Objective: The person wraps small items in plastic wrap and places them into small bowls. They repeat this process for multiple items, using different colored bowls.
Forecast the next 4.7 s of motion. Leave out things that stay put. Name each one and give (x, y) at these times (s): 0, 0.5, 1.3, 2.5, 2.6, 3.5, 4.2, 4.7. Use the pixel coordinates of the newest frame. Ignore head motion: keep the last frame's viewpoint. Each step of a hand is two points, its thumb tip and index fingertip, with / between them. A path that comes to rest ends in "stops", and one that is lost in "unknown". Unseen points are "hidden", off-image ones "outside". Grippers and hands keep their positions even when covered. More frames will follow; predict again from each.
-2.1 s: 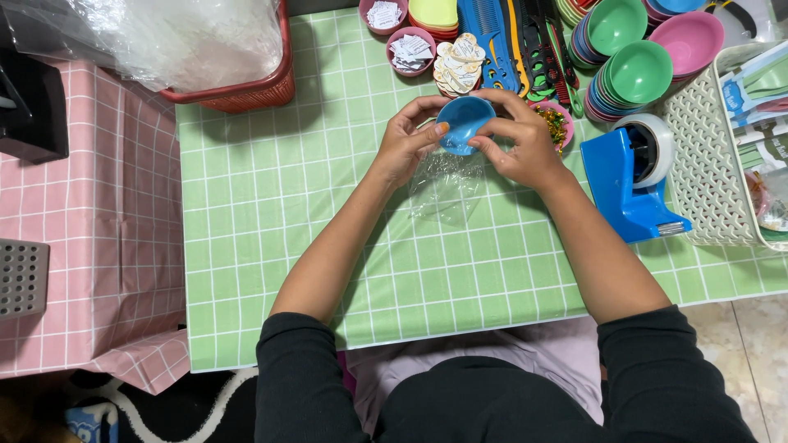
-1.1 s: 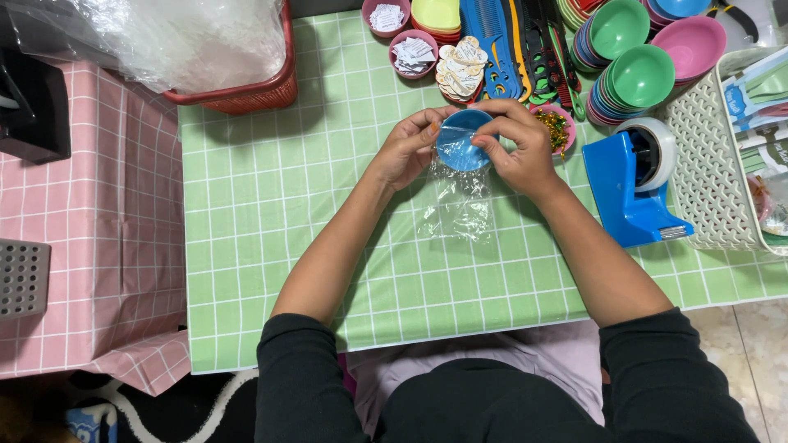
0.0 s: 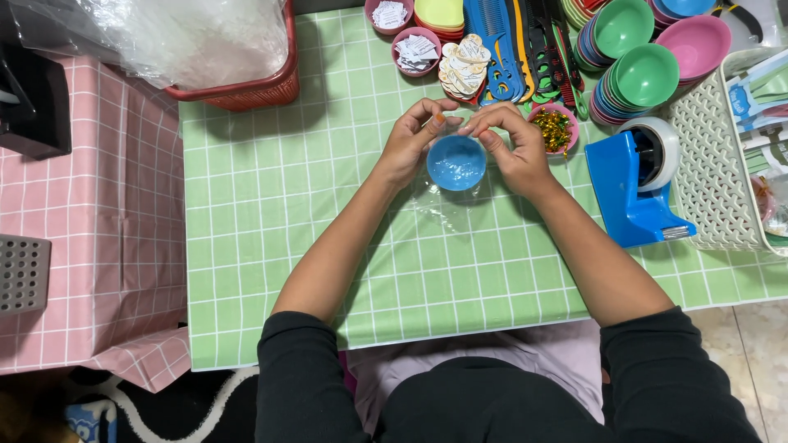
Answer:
small blue bowl: (456, 162) (441, 177) (450, 174) (432, 166) (425, 155) (419, 120) (424, 121) (425, 127)
clear plastic bag: (452, 175) (442, 173) (454, 167) (439, 163) (432, 150) (418, 114) (422, 110) (424, 117)
heart-shaped paper tag: hidden hidden hidden hidden hidden (469, 48) (482, 25) (480, 8)
left hand: (443, 114)/(441, 119) (441, 111)/(437, 117) (452, 128)/(464, 123) (432, 134)/(464, 121) (420, 124)/(454, 110) (402, 97)/(405, 91) (408, 99)/(410, 70) (414, 99)/(407, 72)
right hand: (476, 128)/(472, 136) (459, 145)/(468, 144) (479, 126)/(482, 127) (516, 108)/(534, 86) (524, 98)/(534, 83) (454, 50)/(492, 46) (489, 35)/(492, 25) (501, 10)/outside

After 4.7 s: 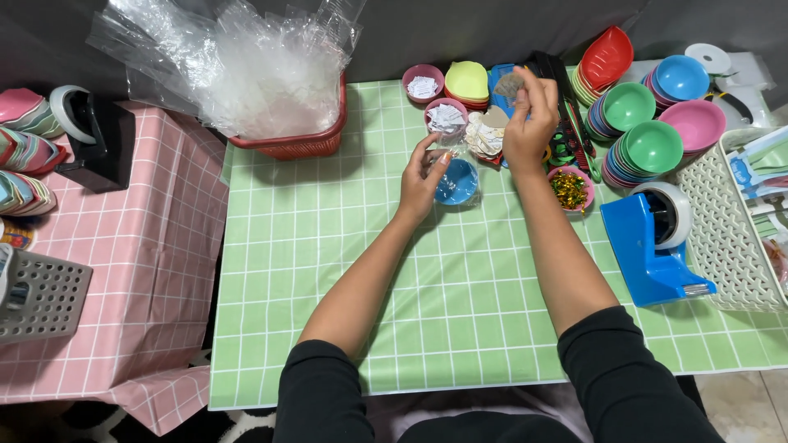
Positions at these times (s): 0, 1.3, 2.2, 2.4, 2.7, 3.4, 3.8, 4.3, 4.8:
small blue bowl: (454, 182) (455, 177) (457, 170) (458, 171) (456, 171) (458, 165) (449, 153) (453, 172) (449, 190)
clear plastic bag: (454, 174) (454, 171) (458, 166) (458, 166) (456, 165) (458, 157) (450, 147) (451, 164) (453, 183)
heart-shaped paper tag: (510, 87) (455, 150) (457, 155) (457, 156) (453, 161) (457, 171) (451, 160) (454, 177) (448, 195)
left hand: (446, 158)/(440, 135) (449, 155)/(438, 128) (444, 159)/(446, 135) (444, 159)/(446, 135) (438, 156)/(445, 136) (445, 159)/(450, 138) (438, 157)/(430, 130) (440, 151)/(439, 136) (446, 163)/(454, 151)
right hand: (527, 90)/(515, 69) (455, 142)/(455, 132) (457, 153)/(465, 145) (459, 150)/(462, 143) (457, 149)/(458, 132) (463, 115)/(471, 100) (463, 110)/(482, 82) (444, 131)/(448, 117) (476, 149)/(470, 165)

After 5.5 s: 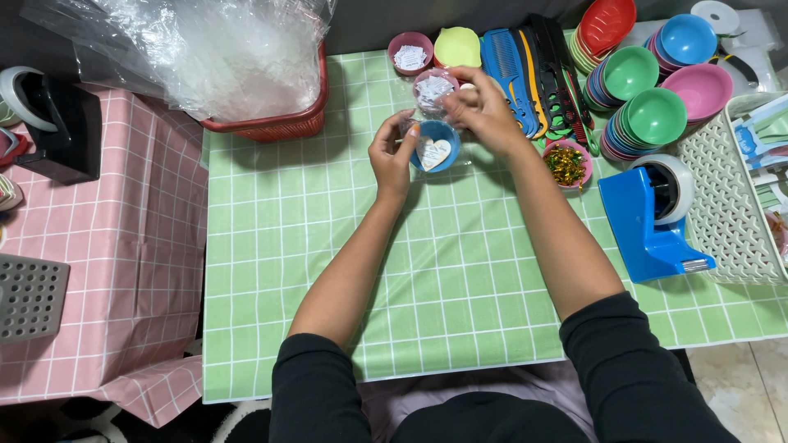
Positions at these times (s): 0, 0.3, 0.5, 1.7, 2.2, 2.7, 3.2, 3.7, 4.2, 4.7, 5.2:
small blue bowl: (433, 146) (419, 152) (416, 154) (430, 169) (428, 167) (428, 167) (428, 168) (431, 175) (426, 174) (431, 178) (430, 161)
clear plastic bag: (433, 139) (419, 145) (416, 148) (429, 165) (428, 163) (426, 163) (427, 164) (430, 172) (425, 172) (430, 177) (428, 159)
heart-shaped paper tag: (433, 153) (415, 158) (413, 163) (431, 177) (429, 175) (428, 175) (428, 174) (430, 182) (426, 180) (430, 185) (431, 167)
left hand: (416, 127)/(412, 113) (401, 115)/(399, 109) (395, 117)/(393, 114) (421, 123)/(423, 124) (419, 128)/(422, 117) (417, 131)/(414, 130) (412, 126)/(412, 127) (417, 131)/(414, 132) (415, 130)/(411, 125) (414, 132)/(409, 127) (419, 122)/(429, 121)
right hand: (442, 99)/(448, 73) (426, 114)/(420, 115) (426, 117)/(416, 121) (432, 125)/(430, 144) (428, 128)/(420, 138) (427, 129)/(421, 141) (425, 126)/(421, 140) (418, 139)/(421, 151) (421, 138)/(422, 147) (411, 149)/(418, 154) (422, 123)/(408, 123)

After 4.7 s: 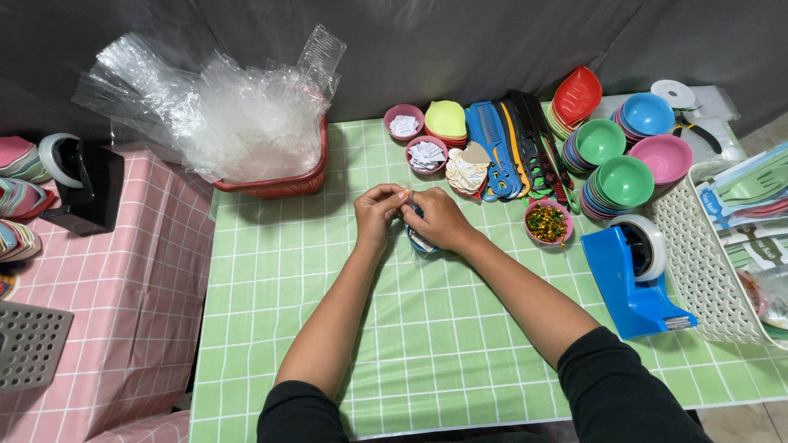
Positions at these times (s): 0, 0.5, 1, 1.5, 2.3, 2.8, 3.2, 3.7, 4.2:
small blue bowl: (422, 235) (420, 220) (422, 244) (421, 252) (436, 246) stops
clear plastic bag: (421, 234) (419, 217) (419, 239) (419, 247) (435, 243) stops
heart-shaped paper tag: (421, 241) (422, 225) (418, 253) (416, 261) (435, 252) stops
left hand: (406, 192)/(402, 188) (411, 184)/(421, 183) (423, 219)/(417, 213) (427, 229)/(427, 212) (423, 229)/(430, 224) (428, 221)/(433, 218) stops
right hand: (403, 208)/(410, 213) (412, 186)/(400, 186) (409, 218)/(391, 222) (406, 213)/(402, 223) (505, 179)/(499, 166) (550, 227)/(545, 218) (541, 225)/(537, 218) (537, 220)/(535, 216) (562, 217)/(556, 210)

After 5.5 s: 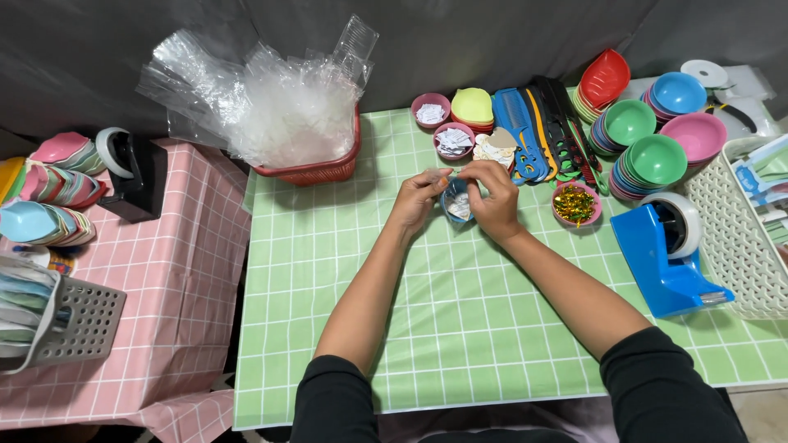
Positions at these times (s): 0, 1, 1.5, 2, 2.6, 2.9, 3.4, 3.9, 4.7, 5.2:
small blue bowl: (459, 202) (455, 204) (453, 211) (445, 215) (449, 204) (449, 201) (460, 197) (452, 197) (459, 206) (471, 203)
clear plastic bag: (458, 201) (454, 204) (450, 207) (445, 211) (449, 201) (449, 199) (460, 194) (453, 196) (459, 205) (468, 202)
heart-shaped paper tag: (459, 207) (456, 213) (451, 220) (441, 224) (445, 215) (444, 210) (456, 204) (450, 204) (458, 214) (462, 215)
right hand: (469, 175)/(458, 177) (459, 175)/(450, 182) (444, 187)/(454, 165) (442, 197)/(439, 174) (450, 181)/(456, 174) (451, 179)/(458, 173) (460, 174)/(467, 168) (452, 179)/(461, 174) (454, 179)/(455, 183) (469, 182)/(458, 179)

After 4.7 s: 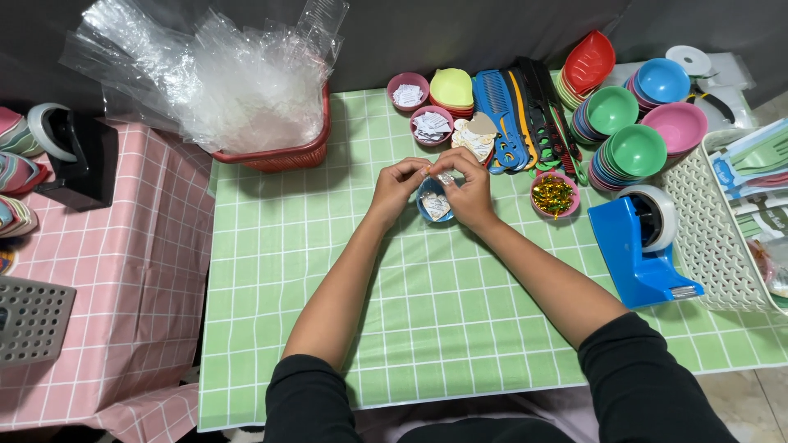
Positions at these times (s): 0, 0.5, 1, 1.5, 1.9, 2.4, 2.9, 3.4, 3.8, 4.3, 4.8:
small blue bowl: (436, 201) (450, 198) (564, 219) (762, 261) outside outside stops
clear plastic bag: (436, 198) (449, 196) (556, 210) (749, 258) outside outside stops
heart-shaped paper tag: (436, 206) (440, 207) (492, 195) (614, 232) (701, 257) outside outside outside hidden hidden hidden
small green bowl: (637, 150) (637, 150) (637, 150) (637, 150) (637, 150) (637, 150) (636, 152) (515, 202) (491, 219) (491, 227) (494, 227)
left hand: (430, 171)/(431, 172) (429, 171)/(433, 177) (440, 192)/(446, 193) (456, 204)/(459, 203) (454, 204)/(458, 204) (453, 204)/(456, 203) (453, 202)/(456, 203) (447, 193)/(449, 194) (425, 174)/(430, 167) (286, 117)/(238, 120) (234, 137)/(238, 141)
right hand: (432, 170)/(432, 174) (447, 173)/(436, 171) (535, 159)/(541, 165) unknown

